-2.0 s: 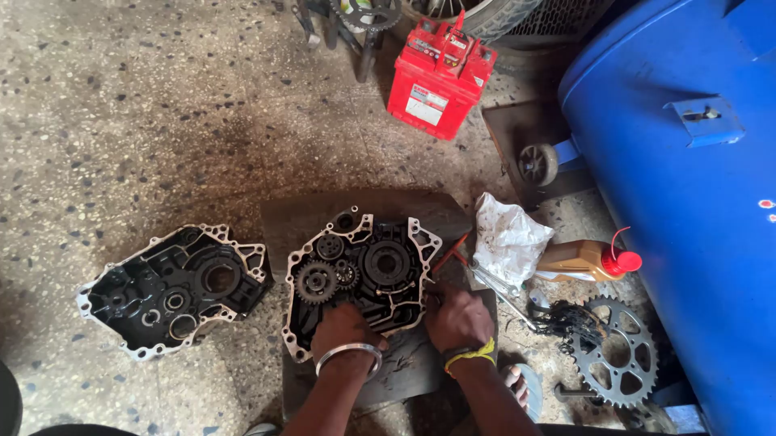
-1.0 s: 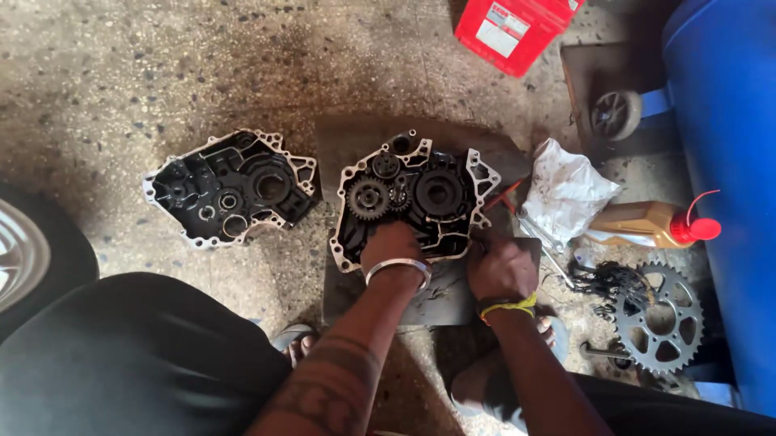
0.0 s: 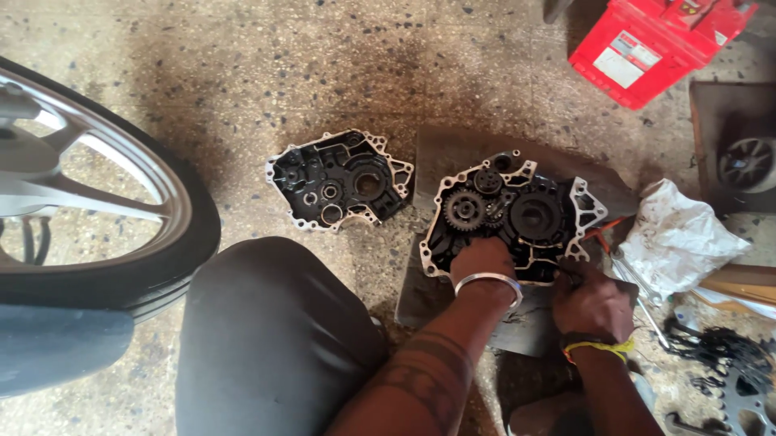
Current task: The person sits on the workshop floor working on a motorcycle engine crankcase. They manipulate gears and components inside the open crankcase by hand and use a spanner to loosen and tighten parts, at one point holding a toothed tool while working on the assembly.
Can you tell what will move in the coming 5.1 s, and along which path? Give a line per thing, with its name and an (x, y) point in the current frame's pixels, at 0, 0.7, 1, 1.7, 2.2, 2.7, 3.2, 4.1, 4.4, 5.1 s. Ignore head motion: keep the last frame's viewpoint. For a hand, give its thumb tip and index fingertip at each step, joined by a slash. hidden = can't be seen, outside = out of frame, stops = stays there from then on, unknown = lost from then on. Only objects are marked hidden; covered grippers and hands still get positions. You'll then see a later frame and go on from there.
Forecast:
flat metal scraper blade: (587, 277) (586, 277) (590, 277) (594, 274) (581, 267) (577, 267) (576, 262) (572, 268) (575, 269) (587, 276)
left hand: (499, 264)/(495, 263) (496, 264)/(494, 265) (500, 267)/(499, 263) (505, 273)/(501, 269) (502, 271)/(499, 263) (500, 270)/(495, 262) (505, 281)/(499, 269) (497, 260)/(497, 261) (498, 269)/(496, 263) (496, 256)/(495, 259)
right hand: (560, 277)/(569, 268) (556, 276)/(566, 268) (563, 275)/(571, 269) (597, 280)/(602, 277) (561, 273)/(570, 267) (555, 270)/(566, 265) (555, 265)/(564, 261) (552, 267)/(559, 259) (555, 266)/(561, 257) (567, 272)/(574, 266)

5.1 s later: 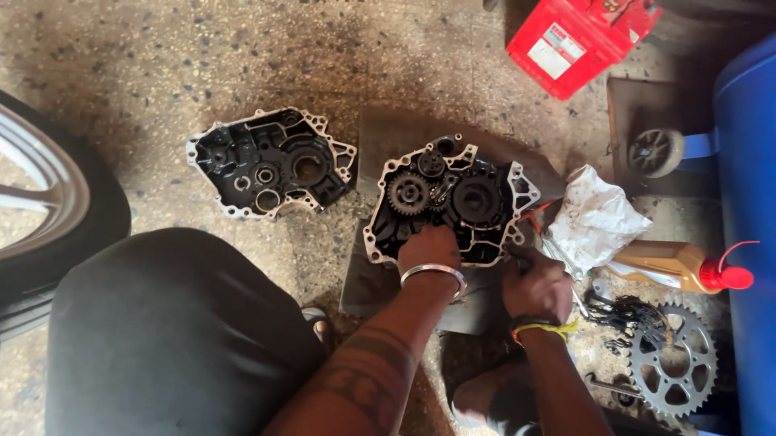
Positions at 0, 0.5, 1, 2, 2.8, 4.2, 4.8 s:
flat metal scraper blade: (529, 260) (528, 264) (531, 266) (552, 257) (563, 232) (581, 232) (570, 235)
left hand: (444, 245)/(443, 247) (444, 251)/(442, 252) (443, 253)/(439, 252) (445, 274)/(429, 254) (434, 260)/(429, 255) (431, 260)/(427, 258) (432, 254)/(427, 254)
right hand: (511, 258)/(516, 252) (505, 269)/(517, 262) (511, 272)/(519, 266) (562, 246)/(558, 250) (532, 240)/(551, 233) (534, 241)/(565, 236) (530, 244)/(559, 238)

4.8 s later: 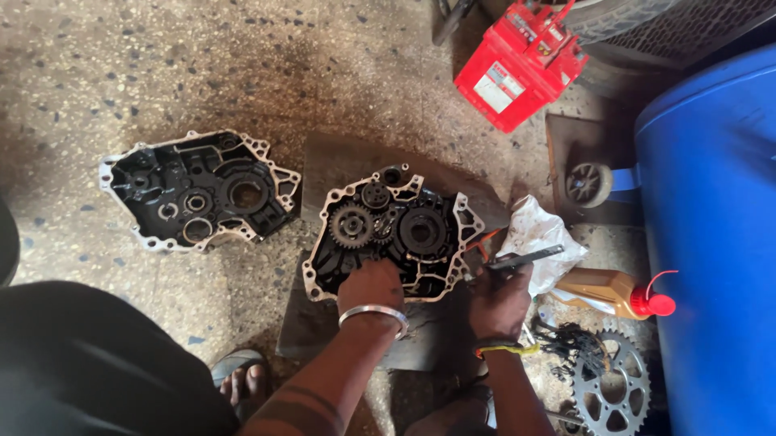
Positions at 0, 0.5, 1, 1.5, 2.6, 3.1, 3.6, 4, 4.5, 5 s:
flat metal scraper blade: (521, 259) (523, 257) (523, 262) (508, 261) (494, 260) (503, 259) (491, 252) (485, 250) (484, 251) (490, 254)
right hand: (485, 268)/(511, 262) (484, 266)/(507, 259) (481, 268)/(508, 264) (479, 270)/(507, 265) (473, 269)/(491, 264) (468, 272)/(492, 262) (463, 271)/(482, 258) (461, 272)/(480, 254) (458, 273)/(472, 255) (461, 276)/(476, 261)

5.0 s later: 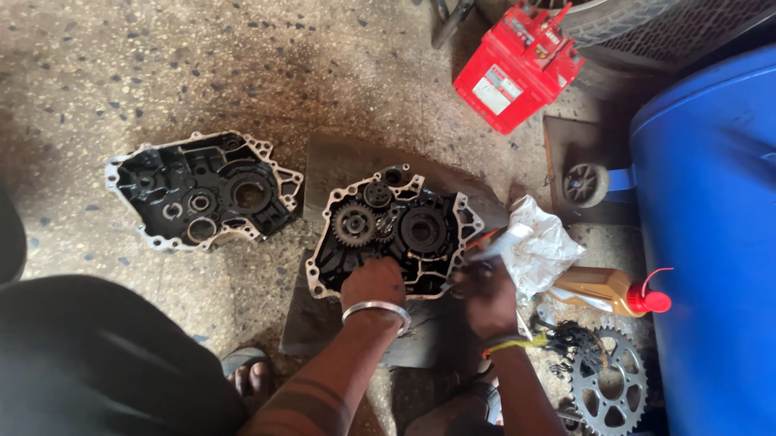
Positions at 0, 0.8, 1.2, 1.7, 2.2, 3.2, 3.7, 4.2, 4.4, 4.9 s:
flat metal scraper blade: (490, 254) (505, 264) (497, 266) (487, 266) (493, 265) (500, 261) (478, 267) (482, 276) (475, 272) (479, 280)
left hand: (390, 276)/(386, 277) (391, 278)/(389, 280) (392, 279)/(388, 280) (397, 287)/(392, 276) (408, 305)/(385, 282) (405, 302)/(381, 282) stops
right hand: (461, 276)/(476, 261) (467, 278)/(484, 270) (467, 277)/(485, 269) (460, 279)/(479, 269) (460, 278)/(482, 271) (464, 274)/(486, 265) (455, 276)/(474, 270) (457, 281)/(471, 274) (455, 280)/(476, 274) (448, 283)/(469, 280)

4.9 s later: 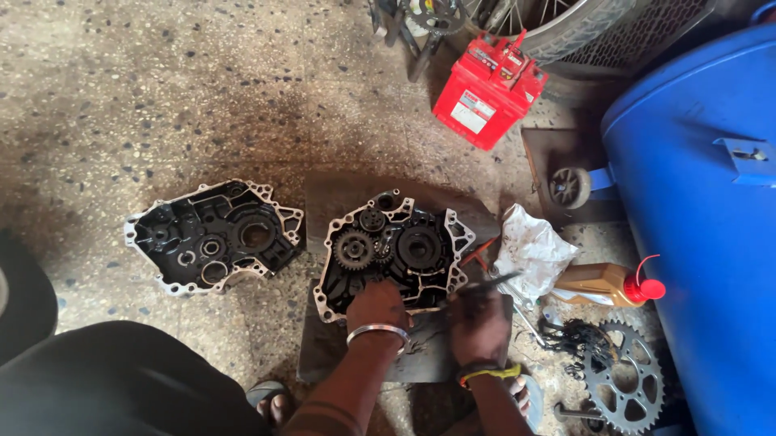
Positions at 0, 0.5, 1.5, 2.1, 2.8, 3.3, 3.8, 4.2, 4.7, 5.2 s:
flat metal scraper blade: (480, 288) (471, 298) (489, 295) (468, 296) (461, 304) (465, 302) (478, 300) (490, 294) (459, 302) (467, 299)
left hand: (410, 320)/(389, 305) (411, 323)/(390, 304) (389, 298)/(383, 296) (397, 310)/(383, 297) (408, 315)/(385, 297) (410, 315)/(385, 298) (411, 312)/(384, 295) (411, 313)/(382, 297) (405, 311)/(385, 296) (405, 310)/(384, 294)
right hand: (452, 295)/(471, 290) (445, 301)/(465, 300) (451, 300)/(469, 296) (444, 304)/(460, 302) (445, 310)/(461, 304) (449, 307)/(465, 302) (455, 302)/(469, 296) (455, 299)/(470, 296) (444, 304)/(458, 298) (447, 298)/(461, 295)

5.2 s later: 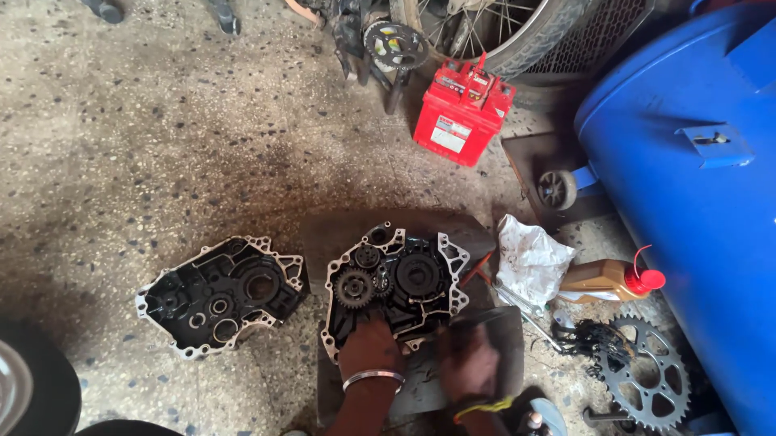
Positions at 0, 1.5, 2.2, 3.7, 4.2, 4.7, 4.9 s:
flat metal scraper blade: (461, 325) (450, 318) (460, 313) (454, 311) (469, 310) (458, 312) (461, 310)
right hand: (442, 327)/(455, 322) (428, 326)/(440, 320) (437, 320)/(448, 311) (432, 322)/(447, 312) (443, 319)/(456, 310) (436, 321)/(447, 315) (437, 319)/(449, 311)

